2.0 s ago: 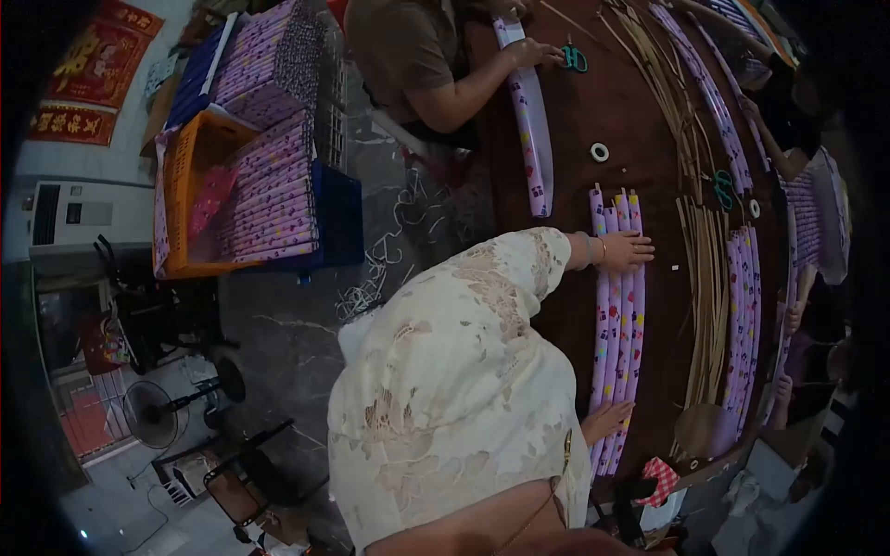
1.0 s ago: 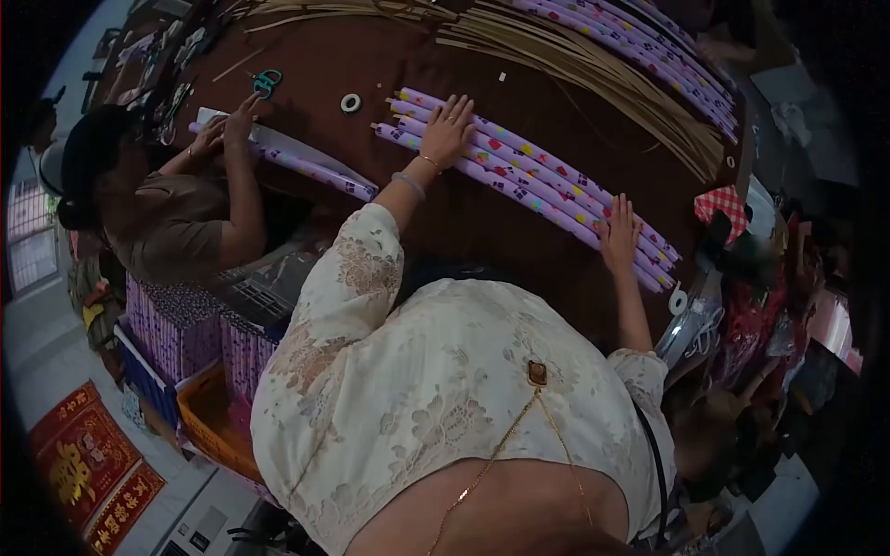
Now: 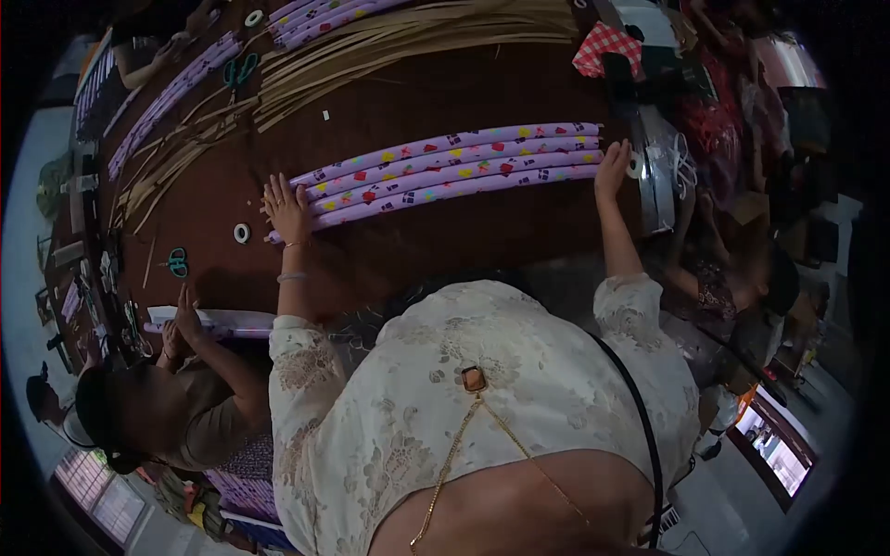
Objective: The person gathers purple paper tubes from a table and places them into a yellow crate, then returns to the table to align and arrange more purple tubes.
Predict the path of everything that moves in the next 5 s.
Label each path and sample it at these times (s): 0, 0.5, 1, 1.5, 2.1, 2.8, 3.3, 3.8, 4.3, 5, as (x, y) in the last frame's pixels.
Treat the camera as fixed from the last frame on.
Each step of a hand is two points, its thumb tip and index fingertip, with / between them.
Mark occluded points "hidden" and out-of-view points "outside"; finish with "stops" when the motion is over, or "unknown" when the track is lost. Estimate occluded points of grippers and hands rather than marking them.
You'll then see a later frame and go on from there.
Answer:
bunch of purple patterned paper tubes: (445, 167) (427, 174) stops
purple patterned paper tube: outside outside outside (527, 29) (433, 71) (419, 119) (417, 124) (419, 125) (439, 124) (432, 123)
left hand: (300, 188)/(280, 174) (296, 192)/(276, 178) (296, 193)/(274, 180) (371, 105)/(378, 81) (292, 152)/(289, 138) (318, 160)/(320, 144) stops
right hand: (613, 141)/(623, 135) outside outside (666, 88)/(667, 71) (514, 36)/(513, 37) (515, 109)/(520, 103) (378, 132)/(382, 122) (396, 137)/(387, 121) (419, 129)/(418, 118) (574, 108)/(567, 96)

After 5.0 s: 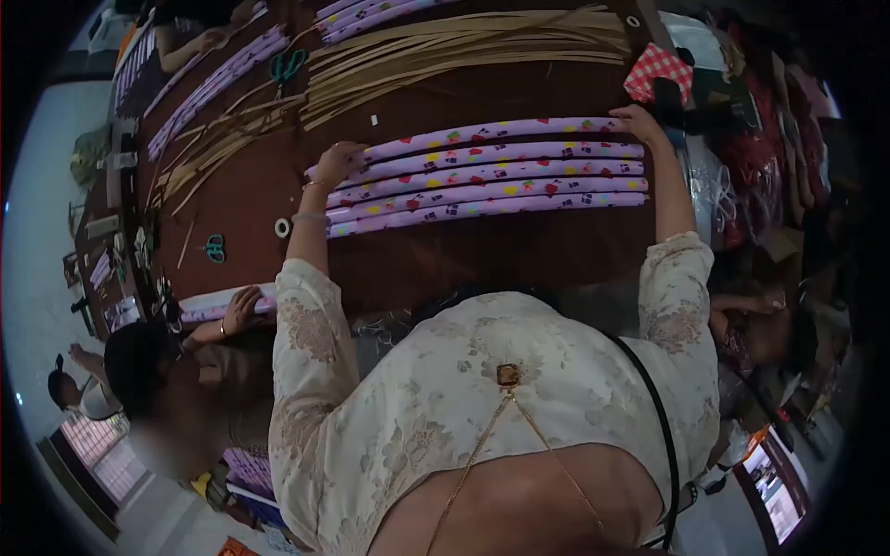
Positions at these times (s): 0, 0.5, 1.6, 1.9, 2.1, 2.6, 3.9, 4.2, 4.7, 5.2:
purple patterned paper tube: (476, 132) (464, 145) (455, 146) (444, 144) (444, 141) (436, 143) (437, 141) (439, 139) (436, 143) (453, 138)
left hand: (362, 161)/(365, 146) (341, 170)/(342, 160) (310, 188)/(309, 175) (324, 174)/(320, 163) (323, 171)/(319, 162) (328, 171)/(326, 160) (333, 168)/(327, 156) (312, 170)/(315, 158) (343, 168)/(299, 168) (252, 144)/(239, 141)
right hand: (614, 125)/(607, 113) (612, 141)/(608, 130) (621, 145)/(614, 131) (551, 119)/(544, 110) (407, 141)/(408, 135) (345, 169)/(350, 157) (360, 159)/(367, 150) (367, 159)/(371, 149) (362, 162)/(366, 151) (371, 160)/(375, 147)

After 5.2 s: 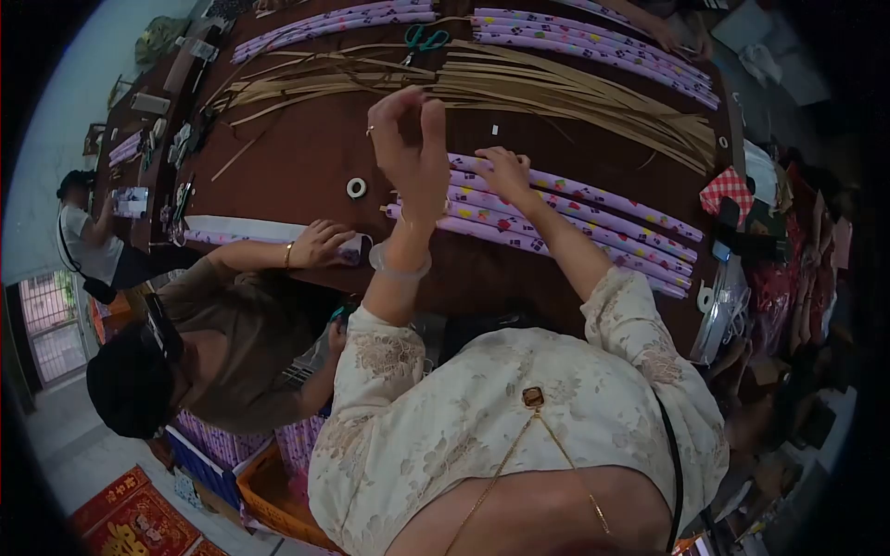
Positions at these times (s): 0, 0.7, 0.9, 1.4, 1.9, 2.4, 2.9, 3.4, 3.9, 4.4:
purple patterned paper tube: (605, 58) (605, 58) (605, 58) (604, 49) (618, 163) (680, 213) (588, 191) (561, 199) (514, 212) (498, 210)
left hand: (441, 107)/(419, 94) (709, 354)/(693, 318) (596, 198)/(589, 200) (546, 219)/(542, 222) (563, 183)/(560, 151) (586, 221)/(578, 211) (544, 167)/(572, 180) (516, 184)/(531, 192) (492, 191)/(503, 171) (455, 200)/(457, 173)
right hand: (476, 168)/(482, 156) (620, 111)/(621, 108) (629, 80)/(630, 71) (616, 70)/(621, 58) (633, 177)/(644, 162) (638, 208)/(665, 181) (564, 177)/(581, 131) (561, 202)/(555, 162) (556, 247)/(571, 195) (568, 230)/(570, 202)

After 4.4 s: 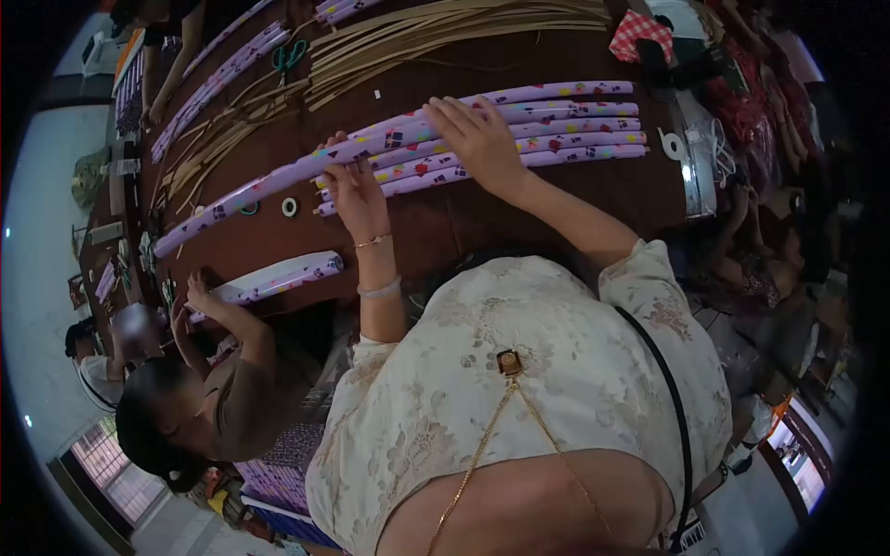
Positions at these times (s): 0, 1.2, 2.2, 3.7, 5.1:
bunch of purple patterned paper tubes: (481, 146) (481, 146) (481, 146) (481, 146) (462, 175)
purple patterned paper tube: (476, 101) (476, 101) (476, 101) (476, 101) (457, 155)
purple patterned paper tube: (348, 150) (389, 84) (433, 86) (433, 104) (418, 183)
left hand: (328, 166)/(324, 145) (373, 88)/(380, 87) (363, 99)/(355, 88) (438, 178)/(427, 178) (466, 175)/(471, 171)
right hand: (453, 135)/(433, 108) (637, 72)/(641, 64) (620, 59)/(624, 57) (470, 113)/(464, 89) (473, 164)/(467, 149)

